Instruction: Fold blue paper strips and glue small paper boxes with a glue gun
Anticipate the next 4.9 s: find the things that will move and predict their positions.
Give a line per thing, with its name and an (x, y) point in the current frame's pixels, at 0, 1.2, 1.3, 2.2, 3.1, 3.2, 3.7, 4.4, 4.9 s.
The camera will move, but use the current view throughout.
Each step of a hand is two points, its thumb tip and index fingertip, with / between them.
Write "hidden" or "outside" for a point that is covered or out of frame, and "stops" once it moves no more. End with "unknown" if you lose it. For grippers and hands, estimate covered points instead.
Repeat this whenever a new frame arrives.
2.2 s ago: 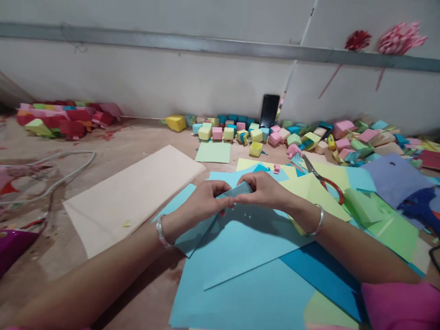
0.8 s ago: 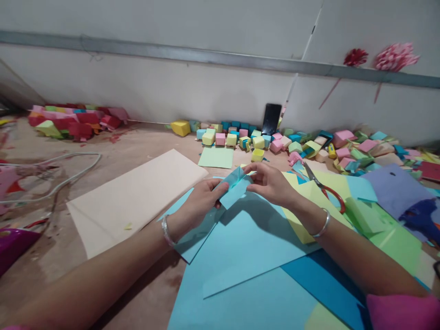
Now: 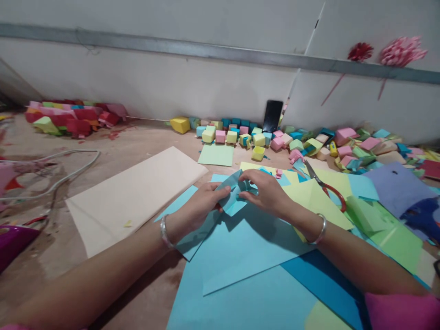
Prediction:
small folded light blue paper: (233, 192) (236, 192) (236, 192) (235, 193) (240, 195) (241, 195) (241, 204) (246, 202) (240, 203)
left hand: (236, 188)/(230, 197) (236, 189)/(229, 198) (236, 189)/(228, 198) (236, 192)/(225, 196) (236, 192)/(228, 200) (236, 192)/(229, 199) (233, 198)/(225, 206) (229, 206)/(240, 202) (209, 203)/(221, 213)
right hand: (241, 193)/(240, 184) (245, 190)/(246, 193) (245, 189)/(246, 194) (244, 191)/(247, 196) (254, 182)/(254, 178) (250, 184)/(250, 178) (251, 192)/(254, 194) (254, 190)/(254, 193) (259, 190)/(256, 190)

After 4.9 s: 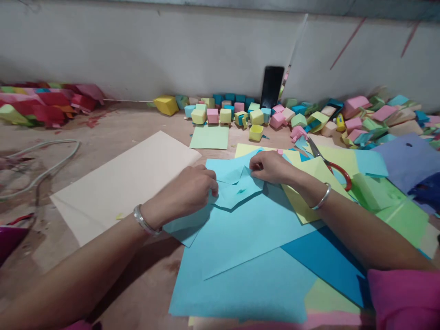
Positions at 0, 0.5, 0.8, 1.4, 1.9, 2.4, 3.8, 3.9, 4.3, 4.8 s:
small folded light blue paper: (236, 189) (239, 190) (239, 189) (243, 188) (246, 187) stops
left hand: (202, 190)/(216, 200) (226, 187)/(218, 180) (221, 184)/(223, 178) (220, 185)/(230, 187) (221, 193)/(231, 194) (227, 192)/(243, 187) stops
right hand: (256, 173)/(253, 174) (262, 175)/(261, 178) (258, 174)/(244, 164) (258, 169)/(252, 174) (261, 167)/(259, 175) (262, 170)/(256, 179) (265, 168)/(264, 168) (263, 169)/(261, 168) stops

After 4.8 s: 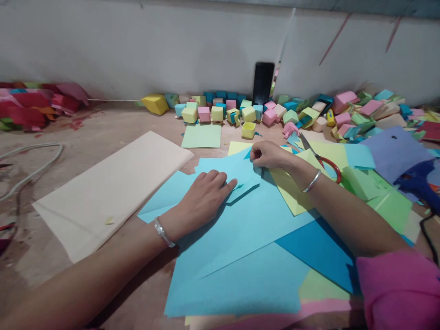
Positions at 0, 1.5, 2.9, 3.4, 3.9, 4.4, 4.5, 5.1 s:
small folded light blue paper: (242, 182) (232, 185) (226, 186) (222, 159) (217, 174) (224, 190) (225, 191) (231, 183)
left hand: (220, 190)/(237, 183) (208, 192)/(217, 194) (210, 189)/(206, 196) (219, 168)/(219, 165) (216, 172)/(219, 172) (216, 185)/(218, 184) (214, 184)/(217, 184) (219, 182)/(227, 183)
right hand: (257, 165)/(254, 163) (242, 174)/(240, 177) (242, 183)/(240, 181) (231, 164)/(237, 164) (241, 161)/(218, 156) (248, 202)/(238, 206) (248, 203)/(238, 206) (243, 175)/(236, 173)

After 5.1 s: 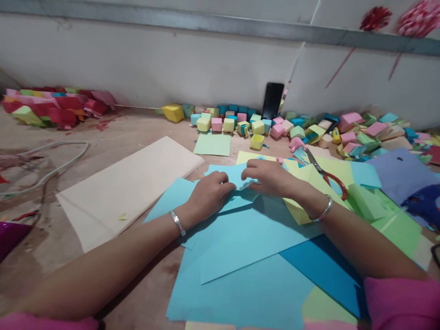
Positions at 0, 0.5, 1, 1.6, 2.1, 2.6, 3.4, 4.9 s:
small folded light blue paper: (239, 191) (238, 194) (242, 192) (242, 193) (235, 193) (232, 194) (228, 195) (236, 195)
left hand: (228, 188)/(234, 190) (231, 193)/(232, 193) (230, 194)/(230, 195) (230, 193)/(230, 196) (213, 198)/(211, 209) (212, 199)/(213, 208) (213, 187)/(221, 195) (231, 196)/(226, 194)
right hand: (251, 184)/(244, 181) (250, 187)/(249, 190) (261, 178)/(260, 185) (260, 182)/(254, 189) (258, 190)/(250, 196) (257, 191)/(254, 197) (259, 191)/(253, 198) (245, 186)/(242, 189)

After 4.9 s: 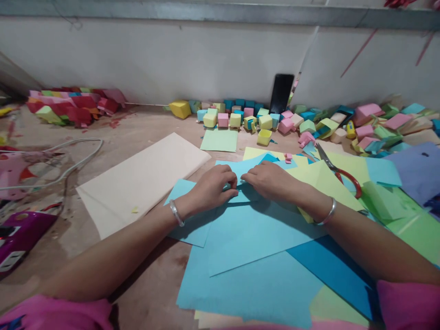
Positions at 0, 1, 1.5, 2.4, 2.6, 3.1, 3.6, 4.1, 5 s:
small folded light blue paper: (242, 191) (245, 193) (242, 182) (235, 170) (232, 172) (232, 180) (231, 176) (242, 181) (239, 186)
left hand: (237, 191)/(233, 190) (240, 191)/(240, 189) (232, 171)/(233, 168) (243, 179)/(242, 180) (239, 173)/(237, 178) (235, 172)/(236, 173) (238, 174)/(237, 176) (235, 179)/(230, 169) (232, 179)/(239, 176)
right hand: (252, 182)/(248, 185) (247, 183)/(252, 186) (248, 176)/(253, 179) (246, 172)/(246, 166) (246, 175)/(250, 175) (245, 177)/(246, 178) (242, 178)/(238, 181) (247, 168)/(246, 170) (246, 179)/(236, 173)

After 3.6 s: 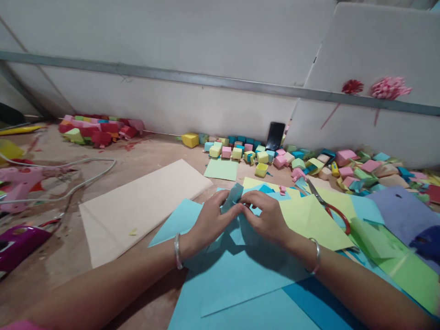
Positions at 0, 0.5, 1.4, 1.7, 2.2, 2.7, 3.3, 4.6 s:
small folded light blue paper: (234, 204) (243, 208) (240, 213) (243, 214) (241, 215) (249, 221) (247, 220) (237, 242)
left hand: (241, 202)/(239, 204) (238, 206)/(234, 197) (235, 206)/(241, 203) (237, 198)/(239, 196) (241, 199)/(245, 202) (246, 208)/(245, 206) (242, 204)/(241, 204) (228, 221)/(237, 222)
right hand: (244, 206)/(240, 208) (248, 197)/(247, 199) (247, 207)/(238, 201) (248, 201)/(241, 200) (250, 208)/(243, 203) (249, 207)/(242, 202) (250, 204)/(248, 202) (250, 222)/(243, 222)

